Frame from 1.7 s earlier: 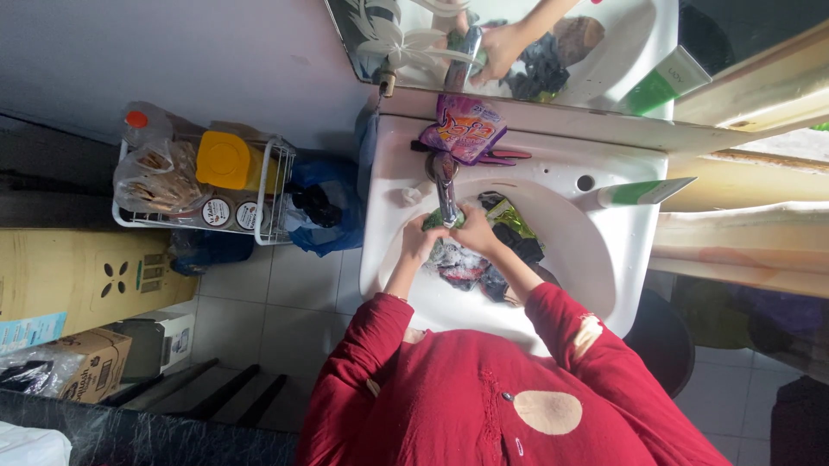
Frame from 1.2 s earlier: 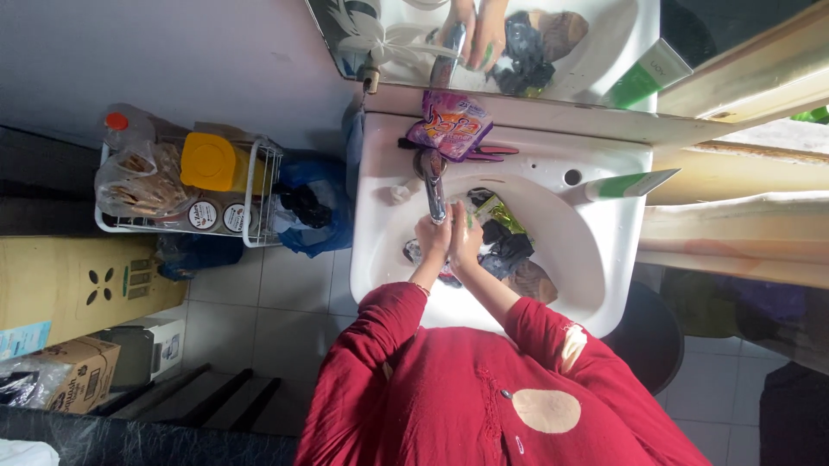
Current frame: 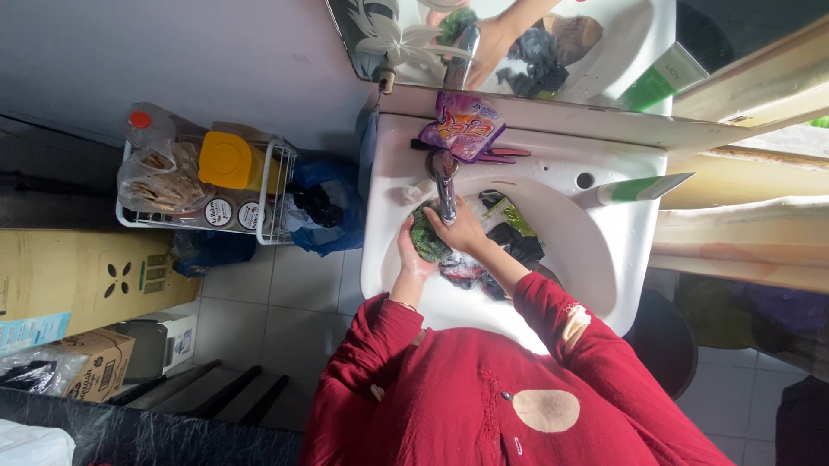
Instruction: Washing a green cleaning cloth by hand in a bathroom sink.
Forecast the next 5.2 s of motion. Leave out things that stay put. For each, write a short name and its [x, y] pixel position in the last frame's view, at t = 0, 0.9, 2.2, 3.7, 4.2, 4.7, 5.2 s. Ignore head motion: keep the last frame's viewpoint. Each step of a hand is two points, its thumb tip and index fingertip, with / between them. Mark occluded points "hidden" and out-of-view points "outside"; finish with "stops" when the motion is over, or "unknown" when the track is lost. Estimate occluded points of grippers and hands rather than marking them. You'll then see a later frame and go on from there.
green cleaning cloth: [427, 234] [452, 232] [457, 243] [448, 238] [444, 240] [456, 237] [448, 228]
left hand: [408, 217]/[428, 210] [438, 230]/[441, 213] [438, 237]/[435, 208] [440, 217]/[434, 230] [443, 217]/[440, 217] [450, 213]/[446, 205] [456, 223]/[451, 207]
right hand: [430, 207]/[439, 212] [467, 222]/[468, 197] [461, 244]/[457, 232] [454, 213]/[458, 195] [451, 221]/[454, 200] [475, 205]/[479, 216] [453, 250]/[457, 236]

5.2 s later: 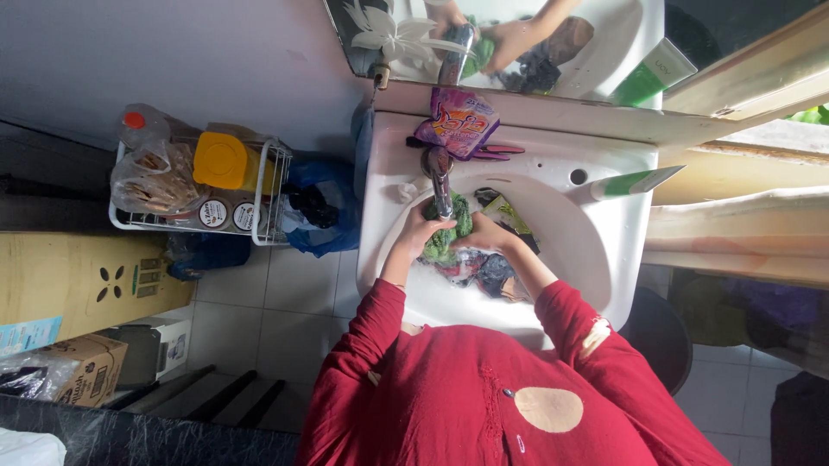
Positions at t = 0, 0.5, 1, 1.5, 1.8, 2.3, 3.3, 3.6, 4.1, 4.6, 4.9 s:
green cleaning cloth: [447, 228] [466, 226] [462, 211] [459, 220] [466, 214] [454, 206] [454, 211] [455, 217] [458, 222] [463, 213] [474, 221]
left hand: [454, 222]/[449, 206] [441, 227]/[437, 216] [444, 232]/[440, 210] [442, 225]/[435, 227] [441, 228]/[431, 221] [439, 219]/[437, 203] [425, 198]/[435, 212] [444, 211]/[439, 209] [443, 226]/[432, 208] [452, 225]/[435, 203] [456, 238]/[441, 206]
right hand: [452, 250]/[455, 236] [463, 231]/[462, 212] [464, 221]/[471, 196] [480, 214]/[477, 199] [482, 213]/[480, 189] [460, 216]/[465, 213] [452, 222]/[463, 210] [461, 224]/[476, 185] [460, 230]/[467, 220] [471, 209]/[465, 202] [492, 219]/[475, 212]

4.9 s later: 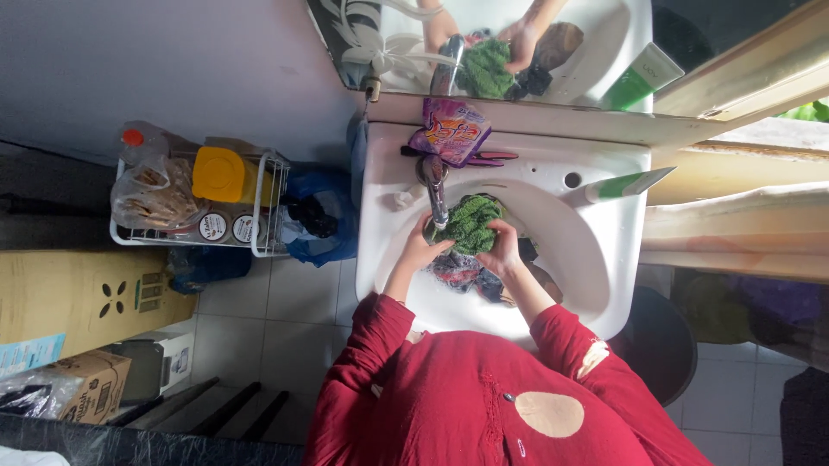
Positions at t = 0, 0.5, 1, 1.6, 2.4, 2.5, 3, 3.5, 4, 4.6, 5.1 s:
green cleaning cloth: [470, 224] [457, 233] [461, 238] [461, 238] [449, 256] [450, 263] [436, 258] [461, 242] [453, 230] [468, 220] [453, 237]
left hand: [454, 242]/[437, 210] [439, 218]/[437, 224] [436, 203]/[451, 210] [432, 198]/[447, 195] [444, 230]/[452, 230] [447, 239]/[457, 239] [417, 229]/[427, 226] [436, 219]/[440, 213] [435, 217]/[438, 204] [445, 222]/[450, 212] [426, 210]/[436, 216]
right hand: [488, 222]/[471, 215] [462, 249]/[475, 197] [466, 232]/[463, 223] [478, 225]/[471, 236] [445, 217]/[443, 221] [437, 224]/[438, 228] [419, 213]/[415, 224] [452, 223]/[456, 225] [456, 217]/[454, 205] [483, 199]/[473, 199] [440, 249]/[455, 223]

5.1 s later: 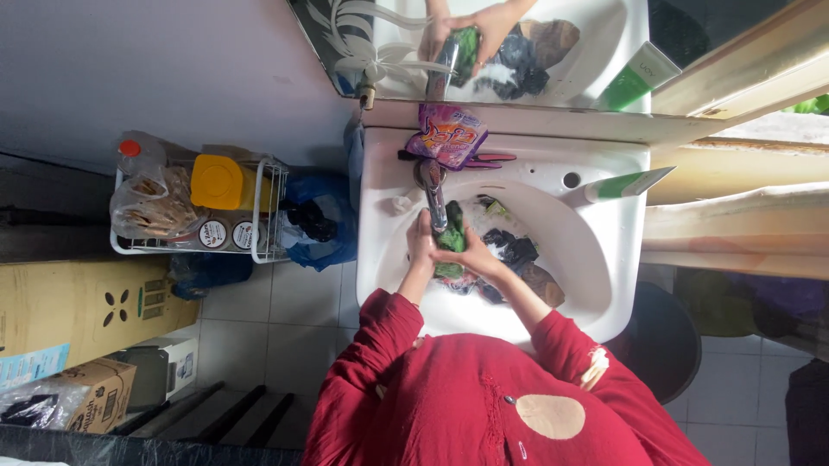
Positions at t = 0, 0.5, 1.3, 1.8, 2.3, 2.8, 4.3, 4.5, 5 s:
green cleaning cloth: [451, 238] [469, 242] [441, 240] [442, 232] [456, 242] [445, 253] [457, 250] [455, 248] [470, 259]
left hand: [423, 212]/[434, 217] [439, 241]/[438, 214] [441, 247]/[438, 243] [446, 257]/[439, 248] [427, 278]/[438, 249] [445, 258]/[440, 237] [461, 266]/[450, 263] [463, 274]/[458, 274] [481, 283]/[478, 278]
right hand: [437, 251]/[453, 224] [468, 261]/[462, 234] [443, 246]/[440, 233] [449, 237]/[456, 218] [444, 257]/[446, 230] [447, 267]/[444, 248] [465, 253]/[462, 242] [463, 244]/[456, 231] [476, 254]/[467, 243]

